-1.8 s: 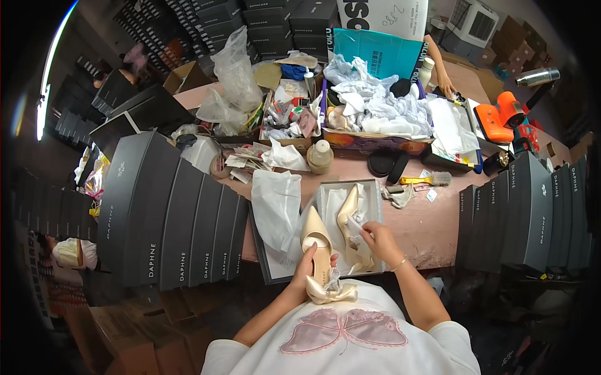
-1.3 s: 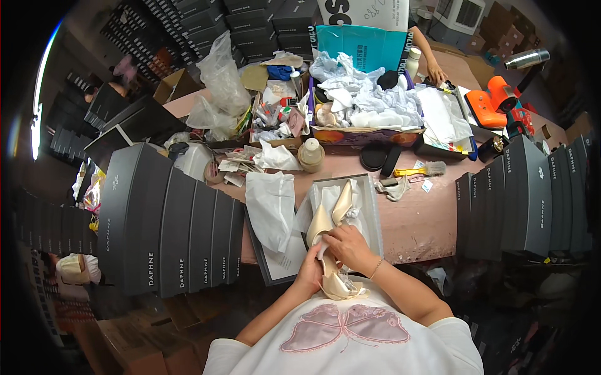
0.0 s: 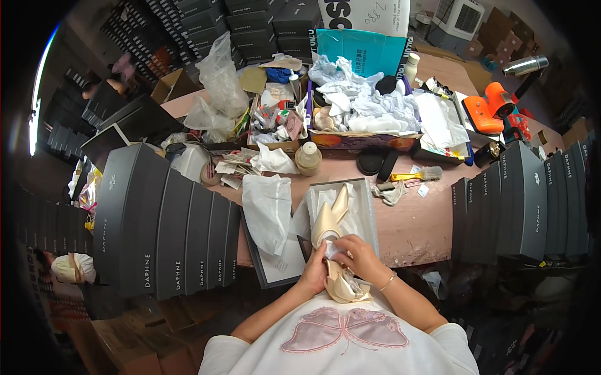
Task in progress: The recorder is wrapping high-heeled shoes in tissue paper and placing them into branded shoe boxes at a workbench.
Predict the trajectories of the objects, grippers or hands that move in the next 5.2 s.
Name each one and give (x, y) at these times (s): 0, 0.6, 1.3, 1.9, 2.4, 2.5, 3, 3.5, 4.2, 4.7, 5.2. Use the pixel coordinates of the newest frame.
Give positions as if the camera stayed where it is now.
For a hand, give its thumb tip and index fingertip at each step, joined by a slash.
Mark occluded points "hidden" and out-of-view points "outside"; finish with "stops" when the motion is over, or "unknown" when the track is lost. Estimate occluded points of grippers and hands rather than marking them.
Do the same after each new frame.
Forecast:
cream satin high-heeled shoe: (334, 259) (351, 257) (390, 247) (397, 236) (384, 213) (373, 221) (362, 223) (365, 238) (402, 223) stops
cream satin high-heeled shoe: (341, 204) (341, 204) (341, 204) (363, 226) (359, 222) (349, 232) (340, 235) (346, 239) (354, 225) (299, 226) (313, 216)
small wad of stuffing paper: (332, 248) (344, 234) (382, 228) (398, 224) hidden hidden hidden hidden hidden hidden hidden
left hand: (319, 241)/(334, 240) (338, 238)/(353, 238) (384, 245)/(387, 242) (334, 241)/(341, 238) (338, 239)/(345, 229) (334, 245)/(339, 238) (331, 246)/(335, 244) (320, 215)/(340, 220) (337, 245)/(338, 233) (303, 230)/(306, 221) (333, 245)/(335, 236)
right hand: (335, 257)/(336, 246) (349, 239)/(352, 227) (389, 225)/(391, 214) (397, 251)/(393, 236) (382, 243)/(379, 237) (367, 247)/(364, 244) (359, 249)/(358, 249) (375, 216)/(353, 223) (388, 223)/(390, 204) (354, 282)/(356, 230) (346, 284)/(345, 243)

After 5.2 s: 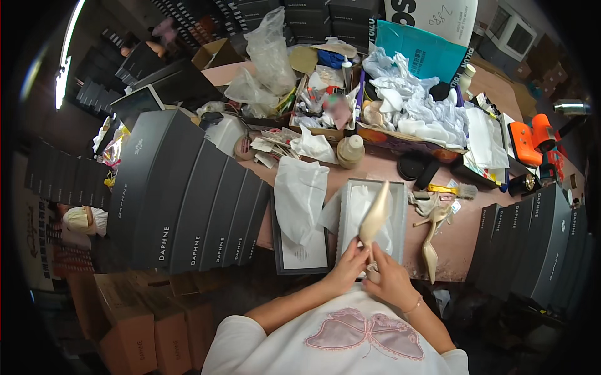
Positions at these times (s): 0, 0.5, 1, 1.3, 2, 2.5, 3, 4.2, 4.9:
cream satin high-heeled shoe: (432, 240) (432, 240) (432, 240) (432, 240) (432, 240) (432, 240) (432, 240) (434, 225) (433, 252)
cream satin high-heeled shoe: (373, 231) (395, 248) (353, 252) (363, 259) (372, 228) (377, 203) hidden hidden hidden
white shoe dust bag: (300, 198) (315, 188) (313, 217) (311, 221) (370, 231) (363, 203) (416, 236) (377, 266) (377, 266)
white shoe dust bag: hidden hidden hidden hidden hidden hidden (370, 189) (368, 223) (373, 224)
left hand: (363, 247)/(366, 237) (318, 176)/(313, 179) (282, 232)/(287, 224) (317, 255)/(329, 234) (367, 299)/(386, 279) (355, 261)/(347, 233) (360, 173)/(364, 171) (351, 260)/(358, 246) (347, 245)/(351, 238)
right hand: (366, 288)/(375, 247) (392, 298)/(394, 252) (362, 261)/(347, 237) (388, 274)/(354, 251) (358, 252)/(365, 228) (401, 260)/(410, 239) (407, 259)/(412, 243) (424, 251)/(428, 247) (445, 267)/(449, 263)

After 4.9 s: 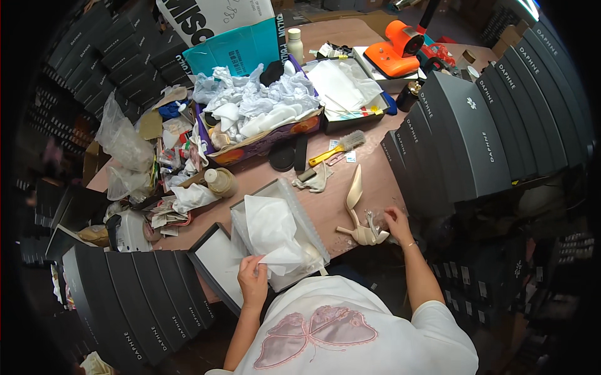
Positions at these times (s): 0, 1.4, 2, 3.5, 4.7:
cream satin high-heeled shoe: (359, 212) (337, 202) (306, 258) hidden hidden
white shoe dust bag: (272, 232) (274, 229) (244, 223) (366, 190) (364, 198)
white tissue liner sheet: (206, 258) (206, 258) (206, 258) (206, 258) (234, 265)
left hand: (262, 264)/(262, 256) (263, 242)/(263, 240) (245, 223)/(242, 220) (341, 275)/(341, 267) (288, 274)/(284, 265)
right hand: (380, 217)/(382, 210) (346, 240)/(346, 215) (363, 258)/(332, 255) (355, 222)/(354, 208) (301, 246)/(296, 230)

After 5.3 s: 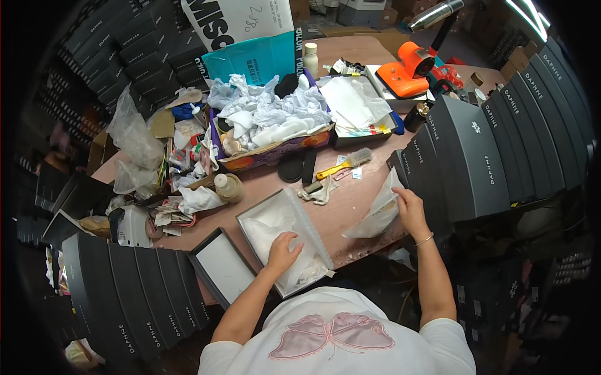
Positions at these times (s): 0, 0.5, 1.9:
white shoe dust bag: (377, 211) (274, 240) (265, 244)
left hand: (304, 244)/(297, 234) (308, 273)/(307, 251) (258, 275)/(244, 271)
right hand: (399, 198)/(394, 190) (309, 301)/(295, 302) (322, 227)/(324, 208)

